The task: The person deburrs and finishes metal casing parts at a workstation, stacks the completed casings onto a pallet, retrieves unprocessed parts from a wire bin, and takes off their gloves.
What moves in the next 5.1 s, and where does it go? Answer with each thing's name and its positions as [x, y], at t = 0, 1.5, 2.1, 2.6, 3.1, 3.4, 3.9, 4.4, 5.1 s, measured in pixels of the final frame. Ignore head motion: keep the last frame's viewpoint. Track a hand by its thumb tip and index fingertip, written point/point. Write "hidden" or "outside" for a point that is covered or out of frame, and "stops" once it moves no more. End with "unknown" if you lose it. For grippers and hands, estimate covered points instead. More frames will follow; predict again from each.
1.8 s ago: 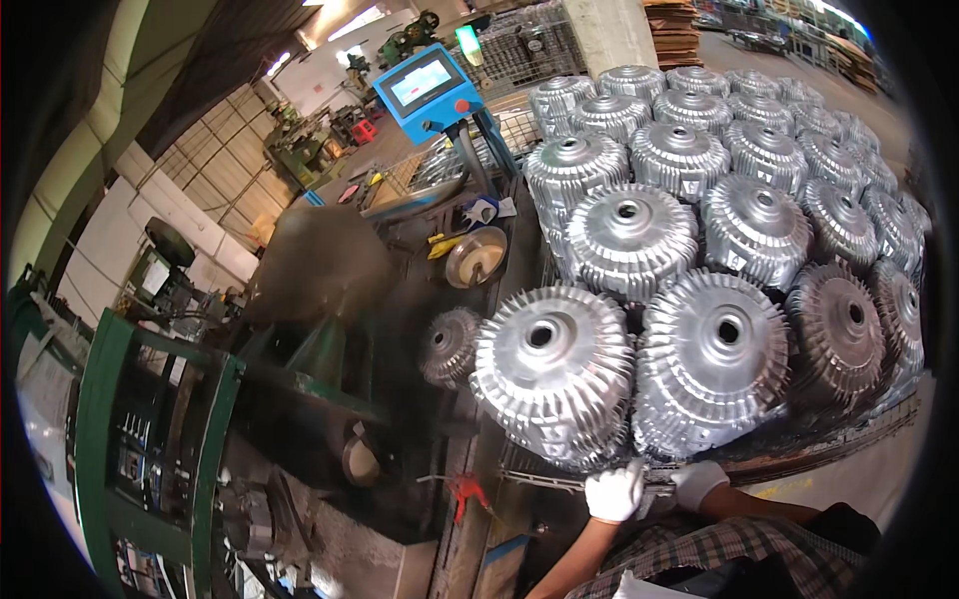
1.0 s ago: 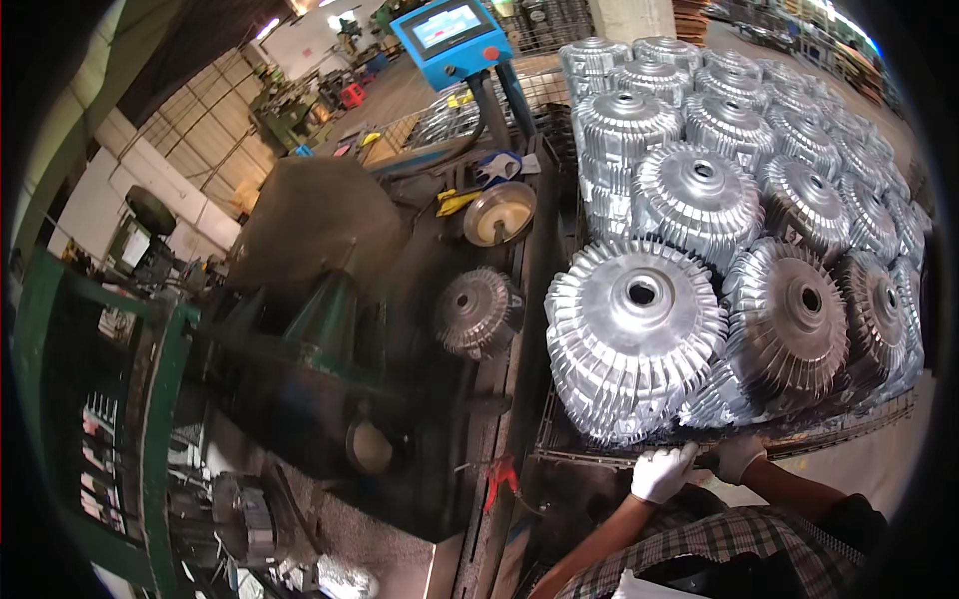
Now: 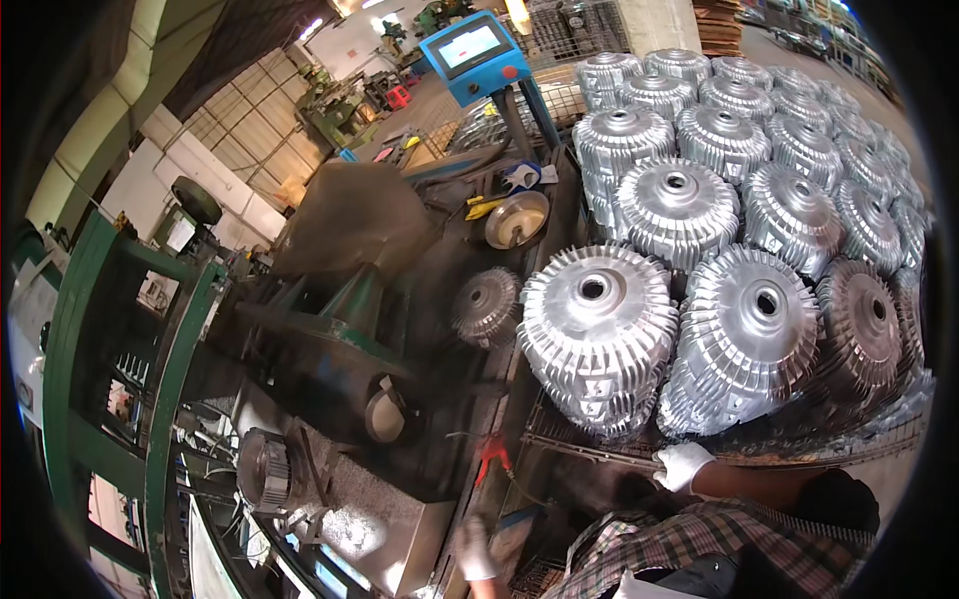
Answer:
finned aluminium casing: [265, 470] [266, 471] [522, 486] [821, 508] hidden hidden [902, 393] [911, 395] [911, 395]
white work glove: [475, 548] [273, 527] [421, 511] [761, 523] [891, 464] [906, 413] [895, 391] [871, 505] [831, 531]
white work glove: [683, 466] [634, 453] [642, 509] [778, 549] [790, 596] [798, 598] hidden hidden [865, 517]
left hand: [472, 522]/[478, 514] [298, 507]/[267, 488] [470, 514]/[465, 459] [797, 519]/[795, 487] unknown
right hand: [657, 476]/[663, 463] [604, 453]/[612, 432] [609, 506]/[620, 479] [781, 527]/[780, 514] [805, 573]/[803, 569] [813, 576]/[812, 573] unknown

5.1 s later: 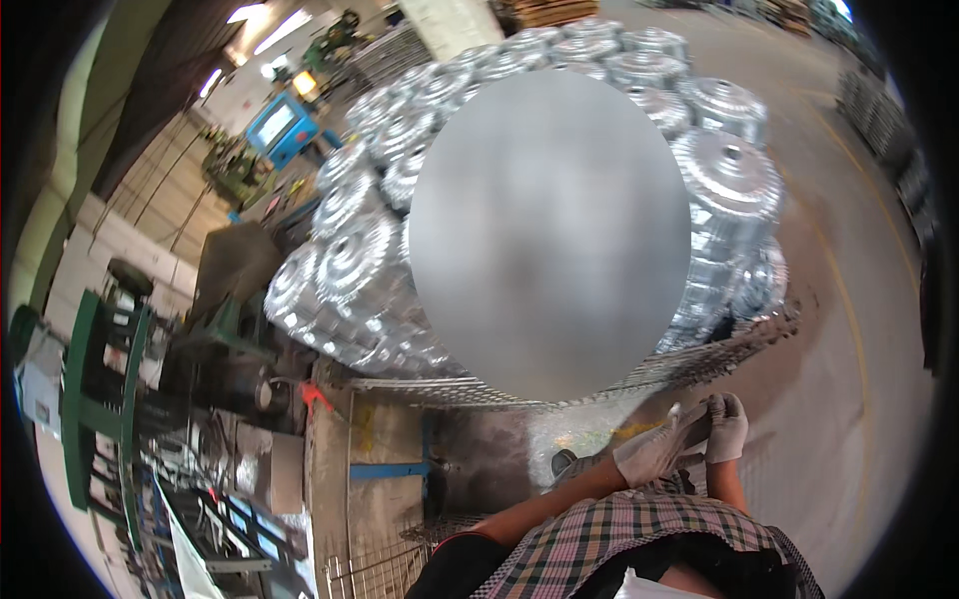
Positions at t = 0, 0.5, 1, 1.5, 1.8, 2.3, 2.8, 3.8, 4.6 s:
white work glove: [656, 448] [465, 465] [353, 506] [319, 472] [321, 538] [345, 597] outside [307, 577] [315, 587]
white work glove: [725, 428] [519, 403] [359, 456] [322, 456] [305, 506] [316, 560] [274, 569] [302, 571] [309, 578]
left hand: [667, 451]/[685, 425] [459, 460]/[492, 447] [366, 520]/[359, 501] [330, 478]/[328, 476] [324, 542]/[321, 536] outside outside outside outside/[307, 595]
right hand: [712, 397]/[711, 396] [511, 378]/[515, 372] [363, 467]/[358, 450] [321, 459]/[323, 468] [304, 515]/[312, 528] [307, 564]/[315, 568] [274, 559]/[269, 546] [319, 574]/[318, 580] [331, 586]/[326, 588]

